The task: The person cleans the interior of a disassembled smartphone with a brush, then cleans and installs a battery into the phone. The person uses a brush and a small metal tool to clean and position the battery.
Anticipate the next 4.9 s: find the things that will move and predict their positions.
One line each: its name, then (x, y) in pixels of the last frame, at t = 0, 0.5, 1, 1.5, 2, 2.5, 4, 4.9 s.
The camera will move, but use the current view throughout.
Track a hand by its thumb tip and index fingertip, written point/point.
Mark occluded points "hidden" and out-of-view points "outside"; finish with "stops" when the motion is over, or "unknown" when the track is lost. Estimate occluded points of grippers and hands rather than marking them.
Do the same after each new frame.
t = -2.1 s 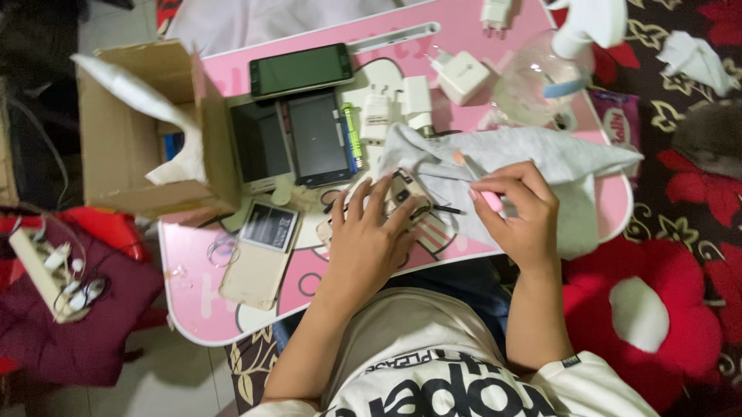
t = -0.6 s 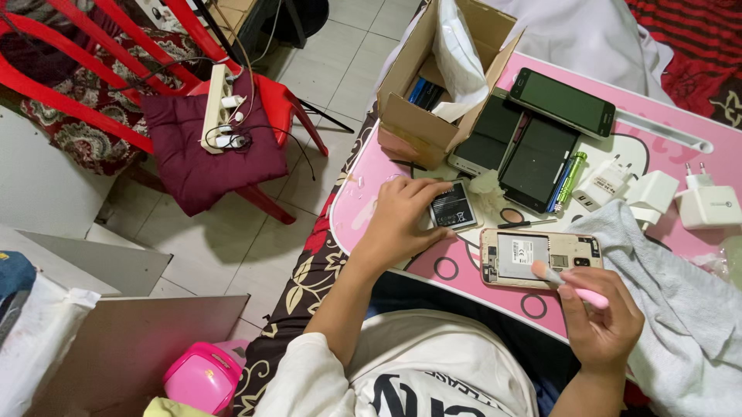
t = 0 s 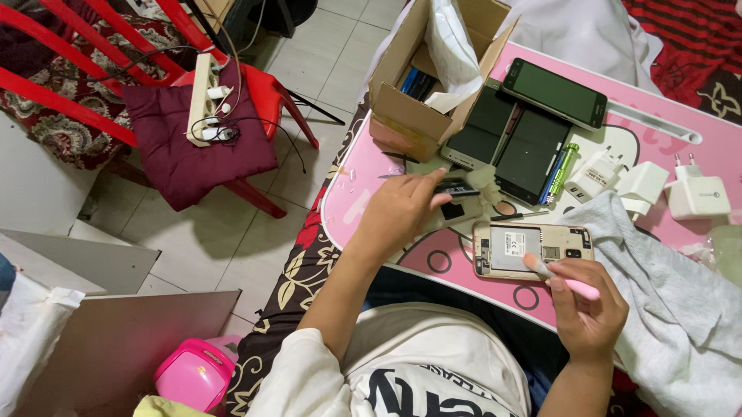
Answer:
pink-handled makeup brush: (560, 278) (558, 272) (581, 270) (575, 274) (563, 290) (614, 287) (585, 260) (613, 329)
black Samsung phone battery: (454, 189) (450, 180) (490, 214) (543, 253) (554, 252) (545, 255) (540, 259) (572, 280)
left hand: (448, 201)/(441, 170) (436, 197)/(433, 176) (474, 202)/(484, 191) (516, 211)/(562, 226) (523, 211)/(566, 228) (516, 211)/(565, 229) (513, 217)/(559, 235) (538, 303)/(584, 234)
right hand: (554, 274)/(557, 268) (551, 271)/(555, 263) (577, 271)/(576, 263) (554, 262)/(566, 265) (545, 292)/(553, 286) (601, 281)/(628, 285) (576, 235)/(594, 256) (631, 316)/(636, 326)

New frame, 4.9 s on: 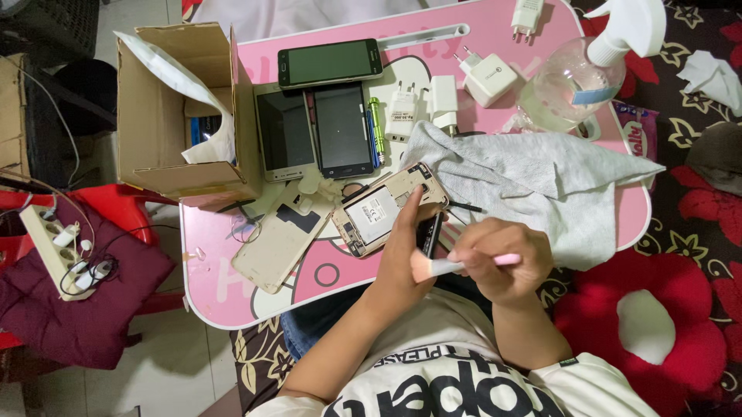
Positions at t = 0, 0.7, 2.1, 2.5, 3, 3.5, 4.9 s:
pink-handled makeup brush: (466, 264) (488, 235) (475, 229) (463, 247) (460, 225) (456, 268) (516, 190)
black Samsung phone battery: (430, 235) (429, 247) (414, 239) (400, 235) (416, 232) (404, 213) (380, 215)
left hand: (433, 261)/(415, 191) (429, 257)/(418, 192) (422, 244)/(414, 198) (386, 207)/(406, 202) (389, 195)/(440, 189) (354, 189)/(404, 166) (338, 203)/(365, 184)
right hand: (469, 247)/(483, 248) (495, 218)/(507, 230) (443, 219)/(473, 221) (444, 256)/(453, 248) (442, 229)/(450, 220) (437, 276)/(444, 269) (495, 194)/(497, 184)

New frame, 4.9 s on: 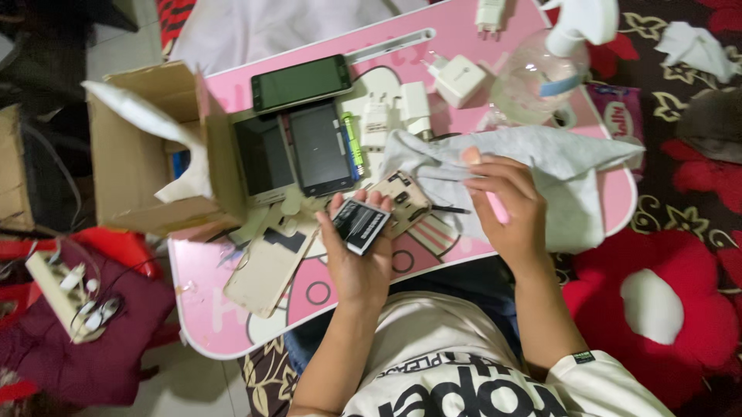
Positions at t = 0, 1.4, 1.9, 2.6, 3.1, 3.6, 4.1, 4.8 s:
pink-handled makeup brush: (487, 185) (466, 198) stops
small metal tool with black handle: (446, 208) (442, 211) (422, 225) (422, 229) (423, 223) (426, 222) (424, 220) (419, 239)
left hand: (316, 218)/(342, 195) (312, 219)/(350, 206) stops
right hand: (470, 190)/(470, 181) (442, 213)/(440, 209) (419, 227)/(419, 219) (417, 231)/(419, 223) (417, 225)/(418, 218) (419, 225)/(419, 218) (421, 221)/(421, 216) (411, 242)/(413, 236)

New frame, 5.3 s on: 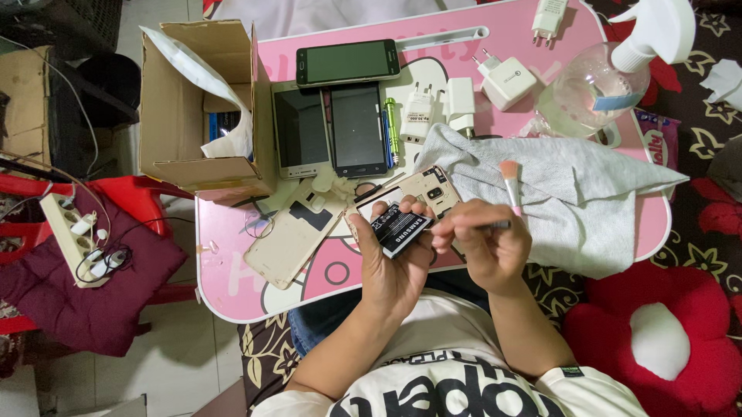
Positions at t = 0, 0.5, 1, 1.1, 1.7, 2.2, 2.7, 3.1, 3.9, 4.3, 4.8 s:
small metal tool with black handle: (470, 227) (439, 244) (468, 213) (447, 229) (460, 211) (481, 227) (464, 237) (467, 210) (461, 241) (472, 232) (474, 233)
left hand: (350, 220)/(383, 210) (348, 218)/(381, 211) (350, 213)/(384, 208) (347, 212)/(383, 207) (351, 210)/(382, 206) (348, 203)/(388, 205) (343, 205)/(382, 205) (347, 211)/(386, 208) (348, 203)/(388, 201) stops
right hand: (463, 229)/(462, 220) (431, 264)/(441, 263) (462, 210)/(460, 203) (452, 238)/(456, 230) (446, 209)/(445, 204) (481, 230)/(484, 220) (458, 240)/(460, 230) (459, 211)/(456, 204) (448, 240)/(449, 232) (464, 228)/(458, 222) (461, 232)/(453, 228)

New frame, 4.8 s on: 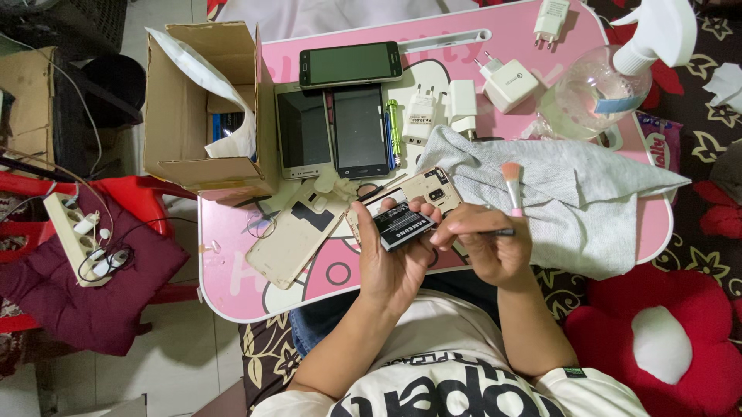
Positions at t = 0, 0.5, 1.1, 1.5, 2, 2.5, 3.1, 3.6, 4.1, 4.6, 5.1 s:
right hand: (462, 231)/(454, 227) (468, 226)/(459, 222) (465, 228)/(459, 222) (468, 230)/(461, 224) (469, 234)/(461, 226) (479, 235)/(475, 227) (473, 232)/(469, 225) (476, 230)/(470, 220) (477, 224)/(469, 216) (481, 228)/(475, 216) (473, 233)/(465, 223)

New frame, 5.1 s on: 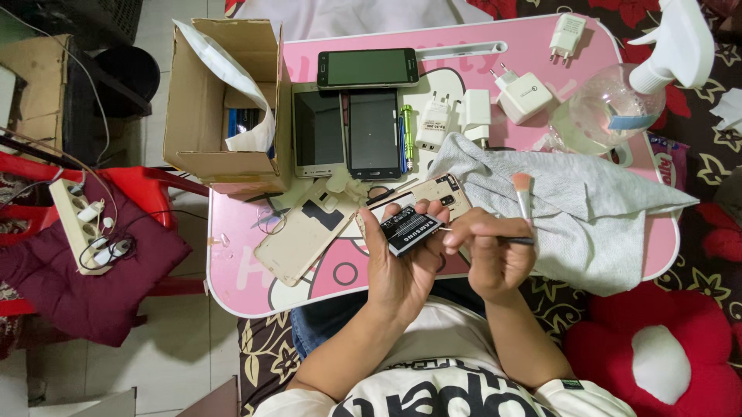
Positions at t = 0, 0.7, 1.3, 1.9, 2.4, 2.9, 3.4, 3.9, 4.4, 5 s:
black Samsung phone battery: (410, 229) (406, 231) (409, 236) (414, 235) (413, 233) (411, 231) (412, 230) (408, 231) (420, 234) (426, 233)
left hand: (359, 214)/(395, 210) (354, 220)/(389, 211) (360, 220)/(393, 215) (364, 220)/(398, 215) (364, 220)/(396, 213) (363, 218)/(398, 213) (362, 218)/(396, 212) (360, 217)/(391, 213) (371, 216)/(404, 212) (378, 214)/(410, 212)
right hand: (485, 237)/(477, 227) (479, 242)/(476, 231) (490, 233)/(481, 222) (484, 243)/(481, 237) (486, 241)/(481, 231) (478, 241)/(475, 233) (474, 246)/(474, 238) (537, 255)/(526, 246) (699, 278)/(688, 257) (692, 273)/(689, 246)

